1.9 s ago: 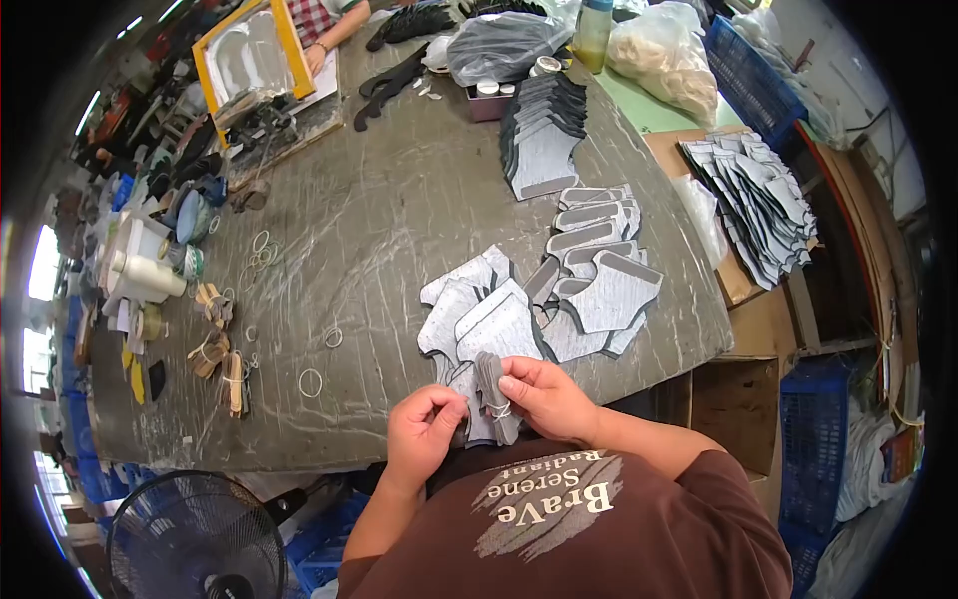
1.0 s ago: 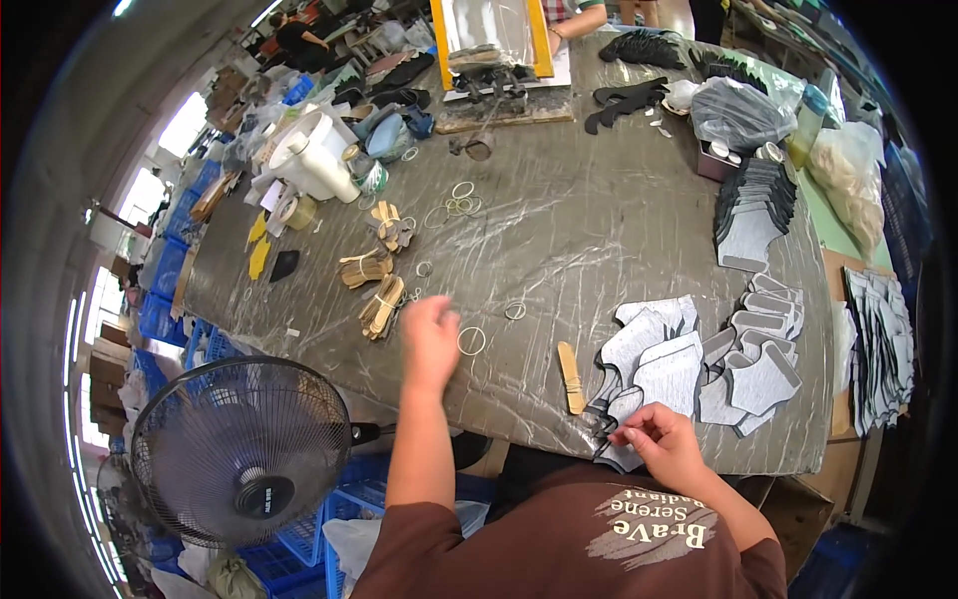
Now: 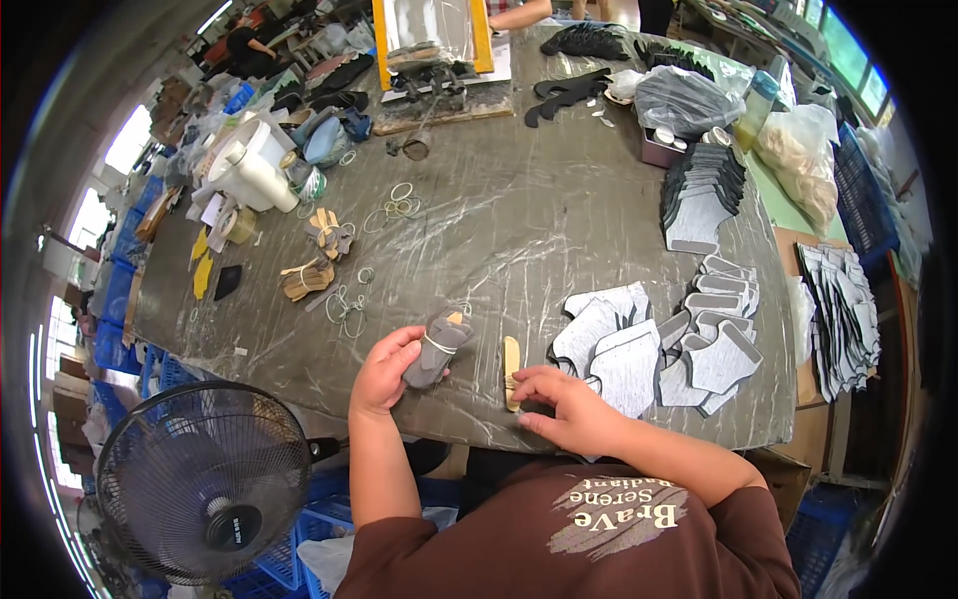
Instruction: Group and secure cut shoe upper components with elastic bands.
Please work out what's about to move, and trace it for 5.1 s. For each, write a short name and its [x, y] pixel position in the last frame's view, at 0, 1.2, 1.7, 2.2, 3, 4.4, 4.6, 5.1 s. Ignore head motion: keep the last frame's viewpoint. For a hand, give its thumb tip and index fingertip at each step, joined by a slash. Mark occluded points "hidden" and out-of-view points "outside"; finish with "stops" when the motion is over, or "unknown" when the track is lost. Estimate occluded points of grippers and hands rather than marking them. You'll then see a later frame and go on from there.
banded bundle of gray strips: [440, 347] [435, 341] [468, 367] [471, 364] [455, 352] stops
thick banded bundle of tan and gray strips: [307, 279] [307, 279] [307, 279] [307, 279] [307, 279] [378, 304] [414, 308] [463, 324]
left hand: [416, 347]/[432, 332] [398, 338]/[415, 328] [435, 371]/[456, 343] [440, 360]/[453, 345] [409, 348]/[405, 336] [374, 305]/[376, 279] [402, 297]/[411, 284] [459, 350]/[455, 305]
right hand: [522, 423]/[518, 399] [439, 570]/[430, 544] [507, 454]/[489, 420] [508, 463]/[496, 426] [563, 444]/[557, 410] [599, 436]/[600, 400] [601, 434]/[600, 400] unknown

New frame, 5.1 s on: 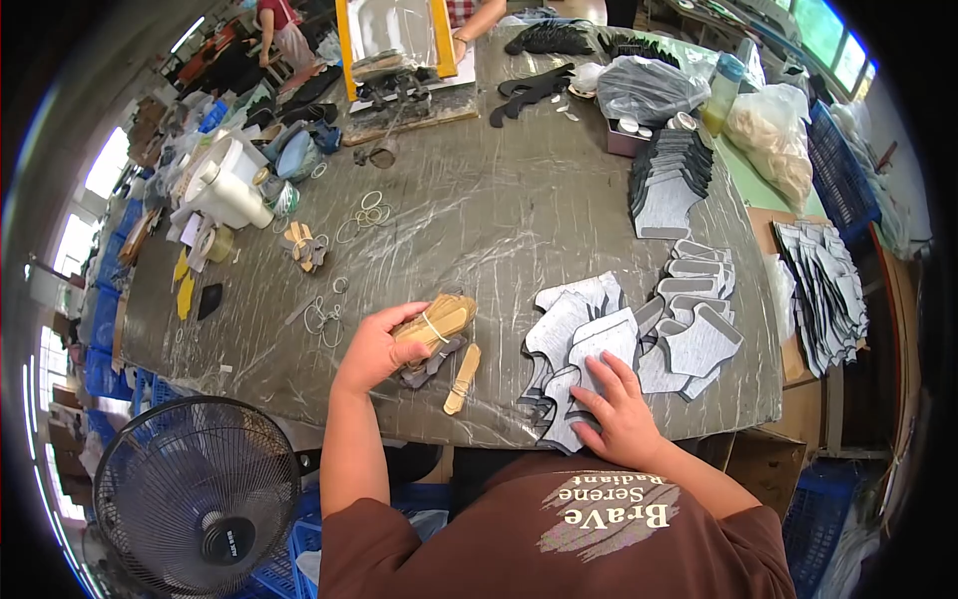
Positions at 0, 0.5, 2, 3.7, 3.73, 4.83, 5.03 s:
thick banded bundle of tan and gray strips: [434, 326] [418, 317] [400, 321] stops
single gray adhesive strip: hidden hidden [420, 440] [553, 404] [555, 403] [598, 414] [552, 428]
left hand: [432, 352]/[427, 309] [400, 326]/[407, 303] [320, 251]/[321, 262] [550, 390]/[552, 370] [554, 394]/[563, 373] [587, 403]/[593, 396] [577, 434]/[575, 427]

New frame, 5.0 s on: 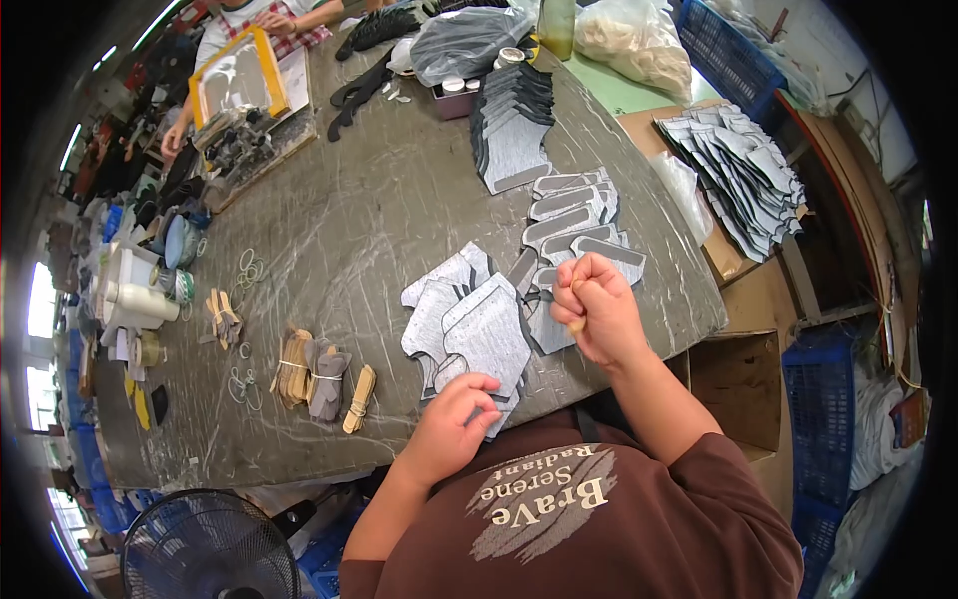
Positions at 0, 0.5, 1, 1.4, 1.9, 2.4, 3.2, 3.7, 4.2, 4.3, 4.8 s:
single gray adhesive strip: [473, 415] [473, 363] [477, 362] [474, 361] [473, 361] [473, 359] [473, 377] [604, 253] stops
light gray shoe upper piece: [488, 337] [488, 337] [488, 337] [488, 337] [488, 337] [488, 337] [476, 406] [596, 299] stops
stack of light gray shoe upper pieces: [439, 305] [439, 305] [439, 305] [439, 305] [439, 305] [439, 305] [439, 305] [465, 332] [411, 289] [404, 295] [398, 312]
left hand: [489, 417]/[483, 411] [429, 390]/[429, 388] [446, 371]/[445, 374] [443, 369]/[442, 373] [438, 370]/[437, 372] [431, 371]/[424, 366] [439, 383]/[442, 380] [499, 445]/[496, 402] [424, 381]/[417, 348] [414, 381]/[408, 359] [425, 491]/[423, 494]
right hand: [561, 300]/[565, 295] [512, 407]/[492, 390] [503, 408]/[497, 390] [502, 408]/[495, 389] [512, 408]/[498, 389] [509, 405]/[500, 387] [499, 379]/[500, 367] [632, 272]/[628, 262] [726, 364]/[723, 370] [729, 355]/[723, 357] [470, 388]/[453, 379]

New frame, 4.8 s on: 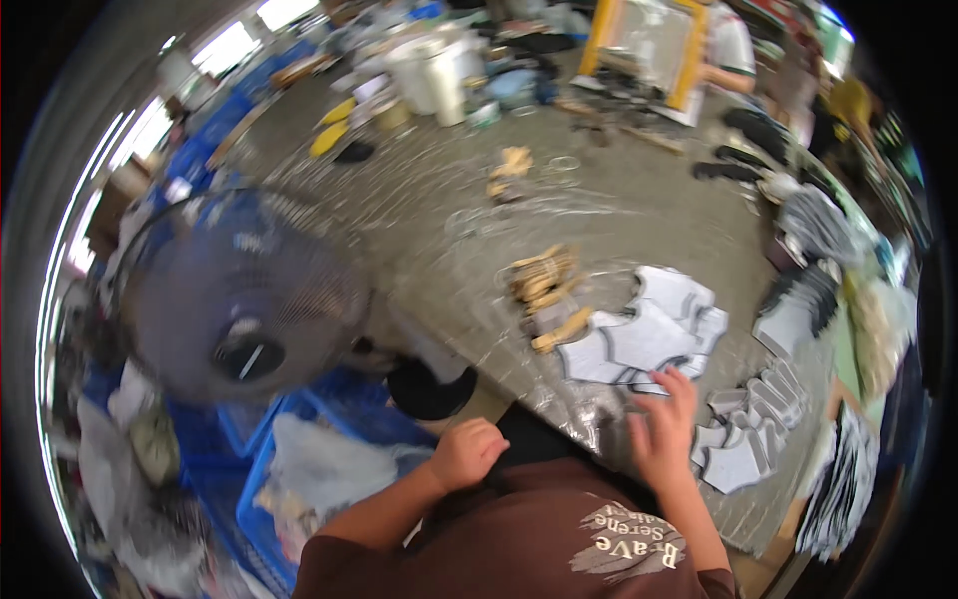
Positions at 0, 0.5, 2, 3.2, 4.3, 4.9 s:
knotted clear plastic bag of strip bundles: hidden [310, 520] [287, 510] [515, 512] [535, 482] [519, 499]
left hand: [502, 446]/[497, 445] [388, 493]/[373, 482] [276, 535]/[278, 537] [464, 488]/[469, 458] [480, 515]/[483, 495] [500, 472]/[500, 461]
right hand: [639, 427]/[642, 410] [596, 425]/[565, 400] [613, 411]/[589, 390] [486, 492]/[478, 466] [511, 492]/[516, 490] [534, 498]/[556, 506]

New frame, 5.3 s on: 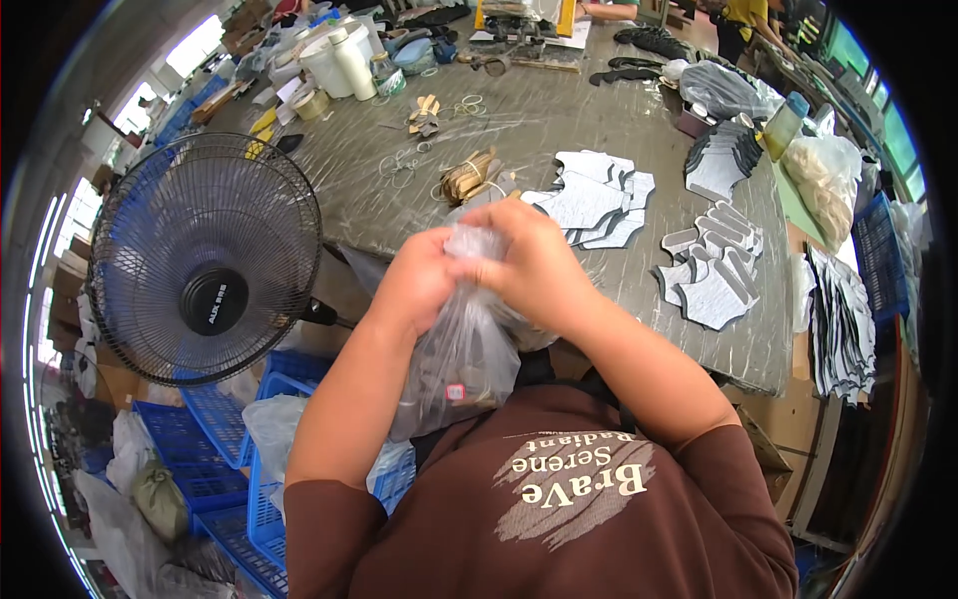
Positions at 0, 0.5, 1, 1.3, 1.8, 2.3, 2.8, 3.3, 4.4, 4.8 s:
knotted clear plastic bag of strip bundles: [467, 344] [468, 330] [469, 314] [483, 314] [498, 310] [490, 310] [484, 322] [475, 316] [472, 316] [488, 311]
left hand: [476, 259]/[490, 242] [498, 223]/[505, 223] [505, 244]/[508, 234] [506, 289]/[513, 274] [459, 262]/[467, 270] [411, 275]/[431, 305] [391, 284]/[433, 292] [379, 270]/[408, 298] [379, 268]/[399, 307] [395, 273]/[425, 305]
right hand: [466, 266]/[474, 223] [497, 210]/[503, 206] [539, 223]/[546, 223] [559, 288]/[570, 275] [536, 418]/[544, 420] [557, 324]/[573, 303] [528, 354]/[540, 332] [527, 361]/[537, 341] unknown

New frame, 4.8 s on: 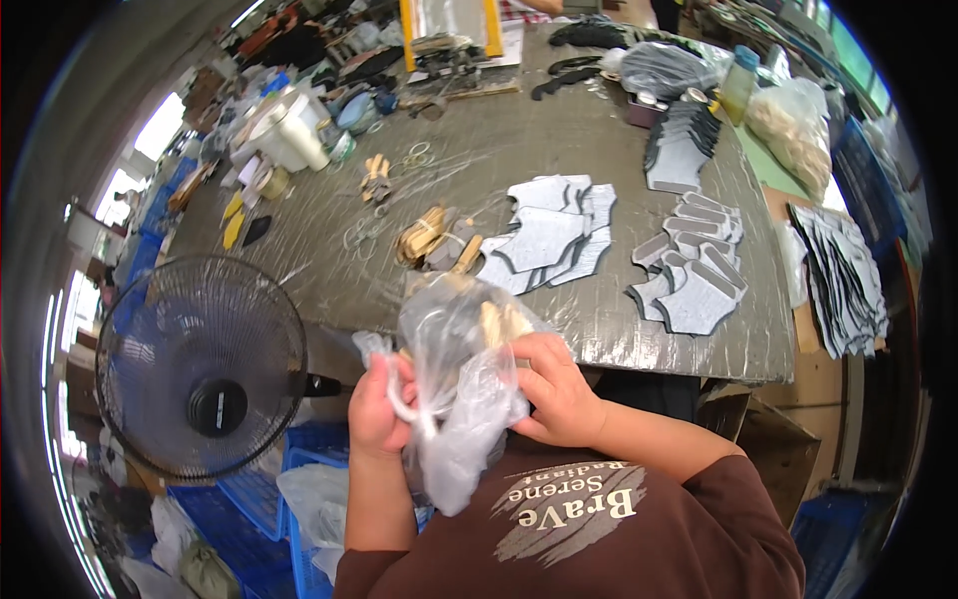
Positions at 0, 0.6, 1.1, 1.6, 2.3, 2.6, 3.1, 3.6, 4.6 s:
knotted clear plastic bag of strip bundles: [460, 374] [442, 399] [368, 486] [344, 576] [367, 560] [340, 563] [338, 572] [351, 577] [355, 574]
left hand: [368, 355]/[402, 378] [417, 447]/[407, 425] [354, 488]/[340, 463] [290, 587]/[294, 586] [315, 572]/[309, 581] [284, 576]/[283, 575] outside/[298, 598] outside outside
right hand: [503, 417]/[497, 386] [464, 320]/[450, 305] [377, 487]/[346, 475] [407, 493]/[379, 486] [442, 493]/[423, 487] [448, 491]/[427, 486] [455, 491]/[435, 485] [462, 491]/[443, 485] [477, 484]/[458, 478]

